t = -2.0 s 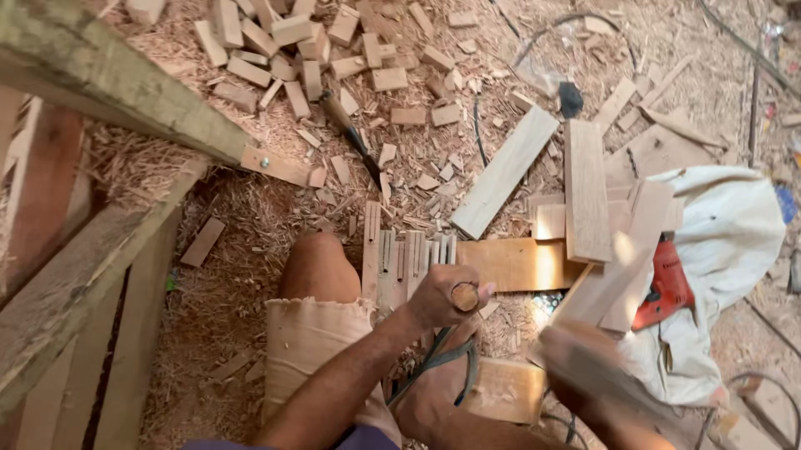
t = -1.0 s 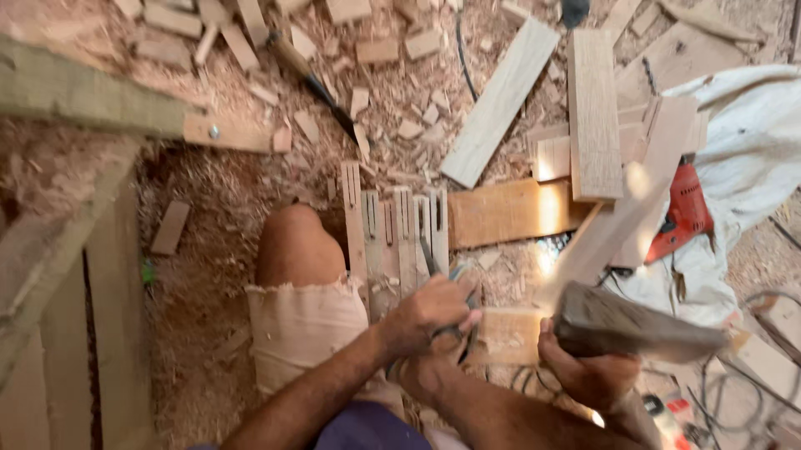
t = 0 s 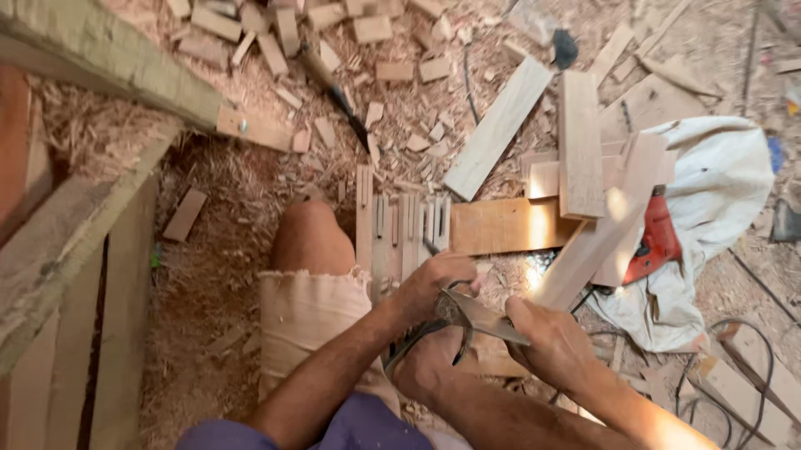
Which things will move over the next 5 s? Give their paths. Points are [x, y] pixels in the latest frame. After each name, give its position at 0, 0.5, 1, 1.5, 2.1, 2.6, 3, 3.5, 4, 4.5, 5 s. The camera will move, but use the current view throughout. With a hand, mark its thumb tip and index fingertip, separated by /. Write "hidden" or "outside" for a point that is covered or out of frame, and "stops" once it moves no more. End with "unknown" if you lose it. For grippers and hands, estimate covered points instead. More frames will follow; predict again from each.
hatchet with wooden handle: [503, 328] [563, 354] [537, 293] [523, 306] [529, 295] [647, 250] [563, 196] [528, 130] [519, 114] [511, 143] [516, 270]
narrow chisel with round wooden handle: [447, 278] [451, 281] [442, 221] [433, 299] [415, 196] [444, 212] [432, 151] [428, 155] [426, 158] [424, 158] [421, 164]
left hand: [485, 288]/[469, 292] [478, 289]/[467, 289] [471, 238]/[457, 248] [456, 324]/[449, 325] [448, 177]/[437, 197] [473, 199]/[461, 214] [464, 141]/[458, 151] [453, 126]/[452, 141] [447, 139]/[444, 150] [442, 134]/[437, 149] [451, 138]/[445, 163]
right hand: [512, 339]/[525, 327] [529, 331]/[537, 334] [516, 301]/[524, 277] [502, 310]/[513, 313] [508, 303]/[515, 296] [565, 242]/[566, 254] [535, 225]/[553, 220] [514, 158]/[524, 143] [492, 118]/[503, 104] [501, 175]/[499, 166] [505, 287]/[507, 281]

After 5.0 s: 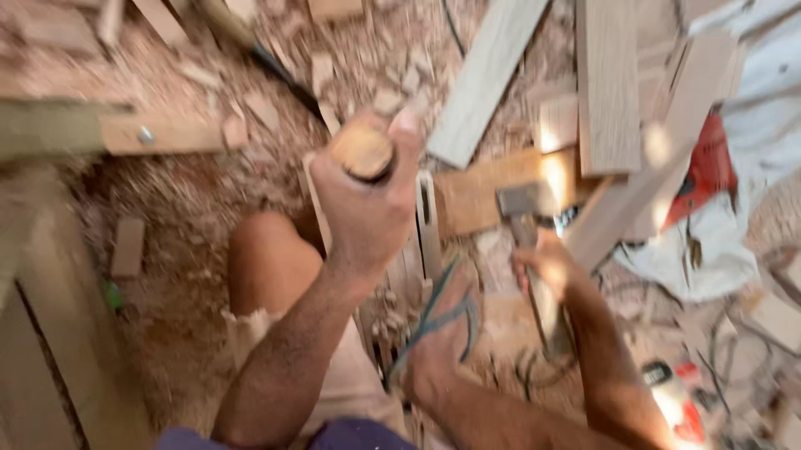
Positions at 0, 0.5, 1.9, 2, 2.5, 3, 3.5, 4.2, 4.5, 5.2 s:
hatchet with wooden handle: [528, 238] [540, 214] [560, 70] [555, 30] [515, 2] [452, 31] [456, 18] [496, 124] [496, 169] [506, 194]
narrow chisel with round wooden handle: [369, 169] [375, 196] [399, 106] [409, 124] [402, 118] [399, 123] [397, 112] [397, 109] [396, 106] [392, 115]
left hand: [407, 122]/[404, 159] [419, 156]/[414, 179] [428, 86]/[427, 99] [433, 85]/[431, 104] [426, 84]/[428, 101] [424, 88]/[424, 97] [422, 76]/[424, 84] [409, 56]/[413, 82] [406, 60]/[402, 85] [405, 37]/[393, 73]
right hand: [515, 259]/[518, 250] [514, 236]/[518, 226] [531, 141]/[536, 121] [491, 74]/[506, 89] [463, 69]/[481, 52] [436, 102]/[445, 87] [444, 90]/[453, 75] [485, 171]/[483, 160] [481, 197]/[486, 189] [471, 217]/[477, 210]

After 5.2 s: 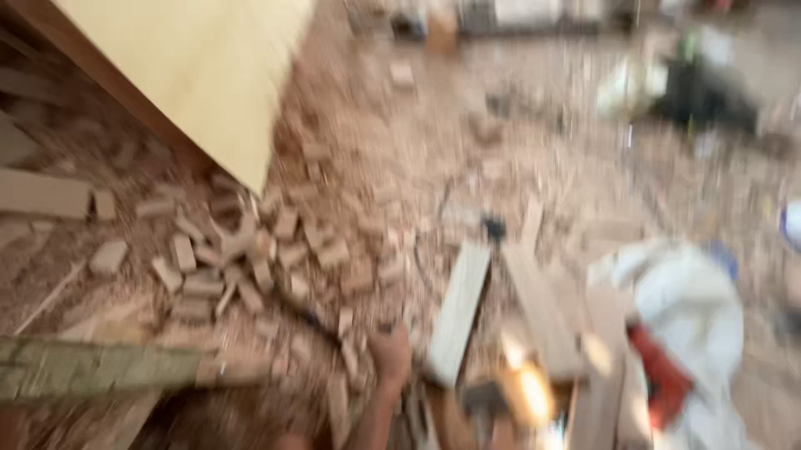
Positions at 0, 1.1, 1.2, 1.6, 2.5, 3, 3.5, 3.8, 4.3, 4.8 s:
hatchet with wooden handle: [491, 415] [492, 438] [494, 438] outside outside outside outside outside outside outside
narrow chisel with round wooden handle: [390, 354] [371, 429] [370, 430] outside outside outside outside [419, 402] outside outside
left hand: [397, 305]/[390, 327] [391, 395]/[391, 415] [394, 397]/[394, 416] [453, 426]/[451, 446] outside outside outside [452, 408]/[447, 417] outside [429, 425]/outside
right hand: [465, 440]/[470, 433] outside outside outside outside outside outside outside outside outside

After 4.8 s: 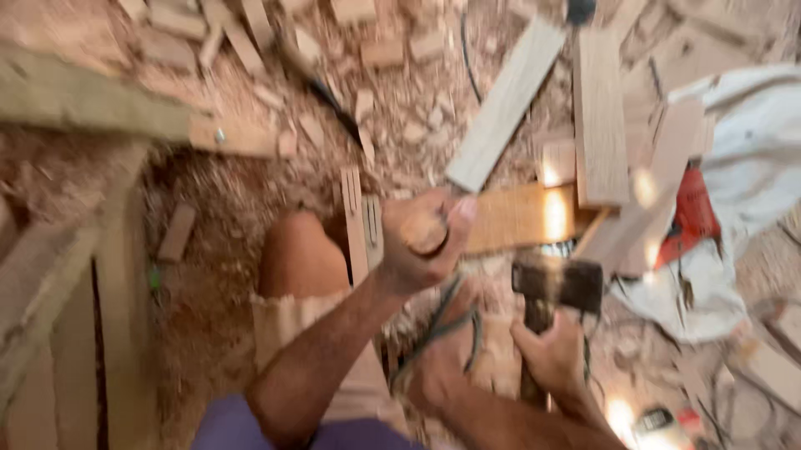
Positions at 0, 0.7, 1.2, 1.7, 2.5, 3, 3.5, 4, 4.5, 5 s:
hatchet with wooden handle: [541, 312] [631, 335] [638, 393] [567, 307] [571, 334] [557, 311] [623, 330] [661, 395] [542, 314] [506, 349]
narrow chisel with round wooden handle: [424, 238] [460, 282] [451, 286] [448, 275] [443, 212] [405, 244] [450, 290] [449, 290] [443, 254] [441, 290]
left hand: [464, 217]/[448, 241] [488, 258]/[469, 280] [477, 275]/[461, 283] [470, 258]/[464, 260] [478, 202]/[469, 230] [440, 218]/[424, 242] [481, 269]/[465, 288] [479, 277]/[463, 288] [468, 242]/[461, 256] [483, 287]/[462, 295]
right hand: [515, 317]/[524, 317] [559, 324]/[561, 329] [552, 337]/[551, 348] [537, 309]/[550, 300] [541, 338]/[548, 345] [528, 319]/[533, 320] [563, 331]/[562, 345] [528, 342]/[533, 325] [518, 316]/[524, 291] [512, 349]/[522, 346]

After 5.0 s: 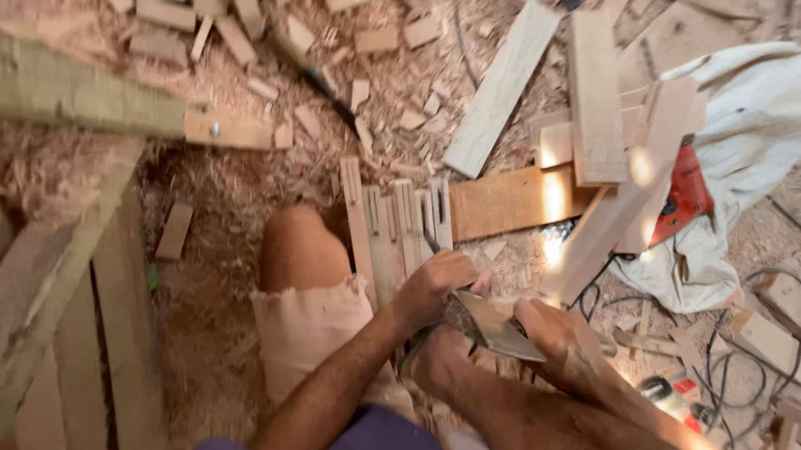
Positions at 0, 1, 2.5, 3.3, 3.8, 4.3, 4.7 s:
hatchet with wooden handle: [513, 330] [538, 278] [534, 52] outside [435, 62] [479, 107] [555, 171]
narrow chisel with round wooden handle: [447, 275] [402, 167] [412, 115] [414, 109] [417, 117] [424, 155] [390, 169]
left hand: [489, 270]/[468, 279] [442, 145]/[434, 169] [433, 81]/[430, 91] [440, 56]/[430, 76] [441, 71]/[436, 94] [449, 135]/[445, 152] [426, 140]/[421, 158]
right hand: [519, 330]/[529, 326] [517, 291]/[523, 286] [511, 88]/[516, 78] [442, 43]/[448, 42] [452, 82]/[458, 78] [476, 143]/[478, 130] [526, 191]/[534, 182]

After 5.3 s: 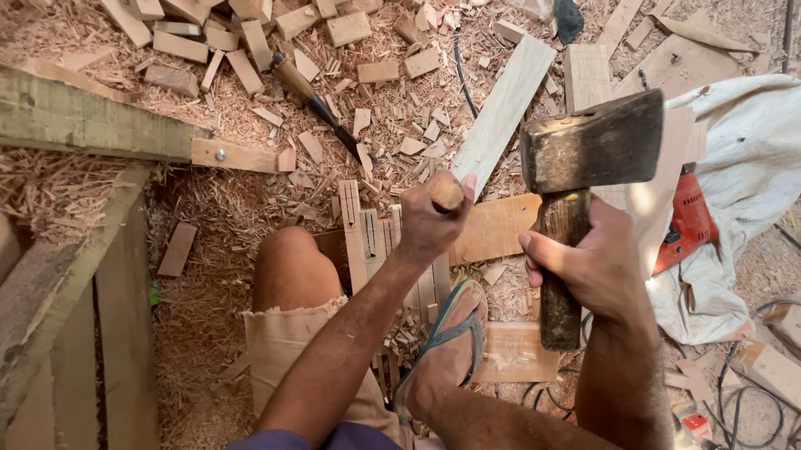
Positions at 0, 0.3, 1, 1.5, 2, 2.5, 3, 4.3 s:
hatchet with wooden handle: [564, 215] [582, 216] [590, 232] [473, 222] [462, 185] [463, 145] [456, 142] [525, 170]
narrow chisel with round wooden handle: [442, 204] [434, 197] [434, 207] [421, 231] [422, 210] [421, 187] [419, 186] [417, 181]
left hand: [468, 181]/[459, 200] [462, 172]/[455, 188] [459, 185]/[456, 198] [456, 193]/[458, 193] [449, 158]/[451, 153] [439, 136]/[438, 152] [438, 143]/[438, 156] [426, 148]/[424, 157]
right hand: [525, 236]/[542, 229] [535, 236]/[553, 223] [542, 244]/[558, 237] [462, 238]/[476, 202] [466, 205]/[472, 174] [469, 176]/[476, 161] [463, 171]/[476, 163] [512, 202]/[515, 190]

